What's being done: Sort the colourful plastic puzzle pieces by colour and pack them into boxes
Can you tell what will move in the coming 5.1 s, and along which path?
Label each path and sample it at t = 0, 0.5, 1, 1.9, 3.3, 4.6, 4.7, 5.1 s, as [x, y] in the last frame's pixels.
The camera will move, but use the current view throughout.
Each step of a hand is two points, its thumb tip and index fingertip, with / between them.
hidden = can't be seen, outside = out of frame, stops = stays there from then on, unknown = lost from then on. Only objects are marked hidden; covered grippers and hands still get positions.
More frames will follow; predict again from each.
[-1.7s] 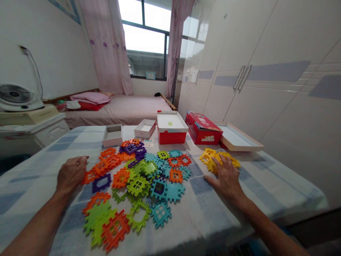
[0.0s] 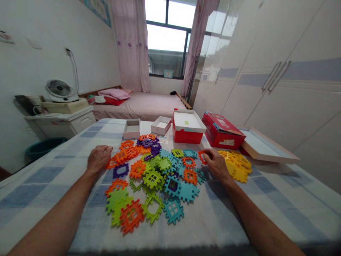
first bunch of orange puzzle pieces: [203, 156] [190, 162] [207, 160] [198, 177] [148, 156] [137, 148] [139, 147] [212, 169]
left hand: [110, 147]/[111, 149] [110, 147]/[111, 150] [111, 147]/[111, 149] [119, 146]/[122, 147] [122, 147]/[125, 149] stops
right hand: [204, 155]/[200, 153] [192, 161]/[191, 154] [205, 158]/[198, 153] [200, 174]/[192, 167] [155, 153]/[154, 152] [142, 145]/[142, 143] [146, 143]/[145, 141] [214, 165]/[210, 156]

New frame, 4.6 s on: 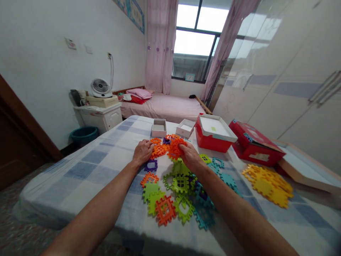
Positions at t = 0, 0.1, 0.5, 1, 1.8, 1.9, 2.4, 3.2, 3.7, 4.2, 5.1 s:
first bunch of orange puzzle pieces: [176, 148] [178, 147] [250, 183] [315, 222] stops
second bunch of orange puzzle pieces: hidden hidden [173, 138] [173, 138] [173, 138] [173, 138] [173, 137] [174, 143] [180, 141] [175, 144] [173, 144]
right hand: [177, 145]/[175, 143] [181, 144]/[179, 142] [255, 179]/[249, 169] [322, 218]/[327, 211] [222, 174]/[217, 163] [204, 163]/[200, 153] [173, 147]/[172, 144] [177, 140]/[176, 138] [182, 139]/[185, 137] [173, 147]/[177, 144] [171, 146]/[175, 146]

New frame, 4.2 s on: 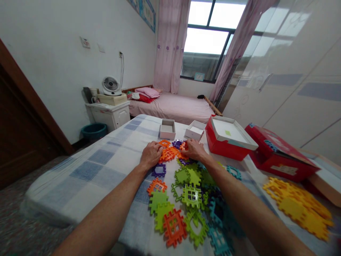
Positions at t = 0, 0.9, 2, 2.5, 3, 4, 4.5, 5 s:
second bunch of orange puzzle pieces: [184, 148] [183, 148] [162, 152] [164, 146] [252, 177] outside outside outside
left hand: [161, 147]/[163, 149] [160, 146]/[163, 148] [156, 136]/[162, 139] [154, 135]/[160, 139] [155, 137]/[158, 141] [155, 137]/[158, 143] stops
right hand: [182, 151]/[186, 147] [180, 150]/[184, 150] [160, 161]/[161, 148] [168, 151]/[164, 142] [261, 189]/[249, 168] outside [296, 224]/[298, 216] [322, 223]/[315, 216]

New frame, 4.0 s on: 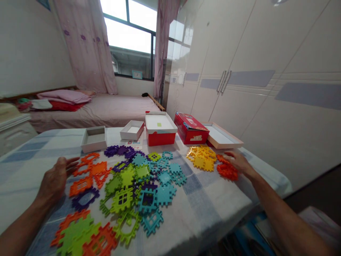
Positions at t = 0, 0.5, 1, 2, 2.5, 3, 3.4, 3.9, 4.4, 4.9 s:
third bunch of orange puzzle pieces: [90, 173] [90, 173] [90, 173] [91, 171] [92, 164] [91, 169] [91, 168] [95, 164] [81, 180] [82, 180]
left hand: [64, 157]/[78, 161] [65, 156]/[79, 162] [66, 157]/[81, 162] [72, 159]/[85, 164] [59, 158]/[77, 158] [62, 158]/[78, 158] [61, 158]/[78, 158] [55, 158]/[73, 157] stops
right hand: [223, 155]/[222, 153] [202, 171]/[204, 165] [211, 162]/[210, 160] [96, 177]/[95, 166] [97, 155]/[101, 161] [90, 172]/[92, 162] [88, 173]/[89, 164] [89, 167]/[93, 168] [80, 183]/[80, 177] [80, 180]/[84, 177]

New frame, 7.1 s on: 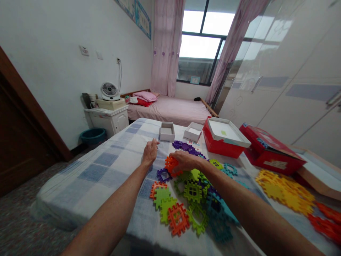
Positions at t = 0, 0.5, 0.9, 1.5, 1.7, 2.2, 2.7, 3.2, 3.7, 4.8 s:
third bunch of orange puzzle pieces: [173, 165] [180, 148] [340, 212] outside outside outside stops
orange square window piece: [178, 218] [178, 218] [178, 218] [178, 218] [178, 218] [178, 218] [178, 215] [160, 208] [166, 188] [303, 194]
orange frame puzzle piece: [158, 189] [158, 189] [158, 189] [158, 189] [158, 189] [158, 189] [158, 189] [158, 189] [164, 185] [305, 194]
right hand: [173, 173]/[173, 163] [178, 153]/[179, 148] [326, 206]/[338, 201] outside outside [275, 191]/[271, 178] [175, 230]/[172, 205] [161, 224]/[155, 206] [162, 193]/[167, 184] [295, 188]/[292, 180]

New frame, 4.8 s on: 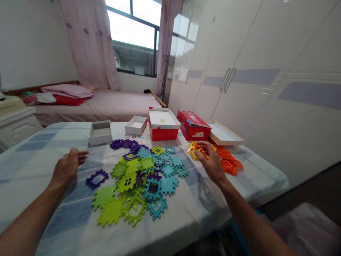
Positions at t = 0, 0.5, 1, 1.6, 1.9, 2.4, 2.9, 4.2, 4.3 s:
orange square window piece: [201, 151] [234, 152] hidden hidden hidden hidden hidden hidden hidden
orange frame puzzle piece: [201, 151] [235, 152] hidden hidden hidden hidden hidden hidden hidden
small green puzzle piece: hidden hidden [132, 165] [132, 165] [132, 165] [132, 165] hidden [130, 161] [114, 157]
left hand: [75, 149]/[87, 155] [77, 149]/[87, 155] [72, 147]/[87, 153] [112, 147]/[110, 157] [112, 150]/[116, 153] [126, 153]/[130, 150] [141, 164]/[145, 159] [136, 159]/[140, 152] [140, 164]/[145, 159]
right hand: [196, 150]/[197, 144] [230, 150]/[232, 150] [213, 149]/[213, 143] [141, 171]/[140, 160] [155, 156]/[156, 145] [162, 155]/[164, 147] [164, 153]/[164, 146] [162, 154]/[158, 151] [159, 155]/[157, 149]

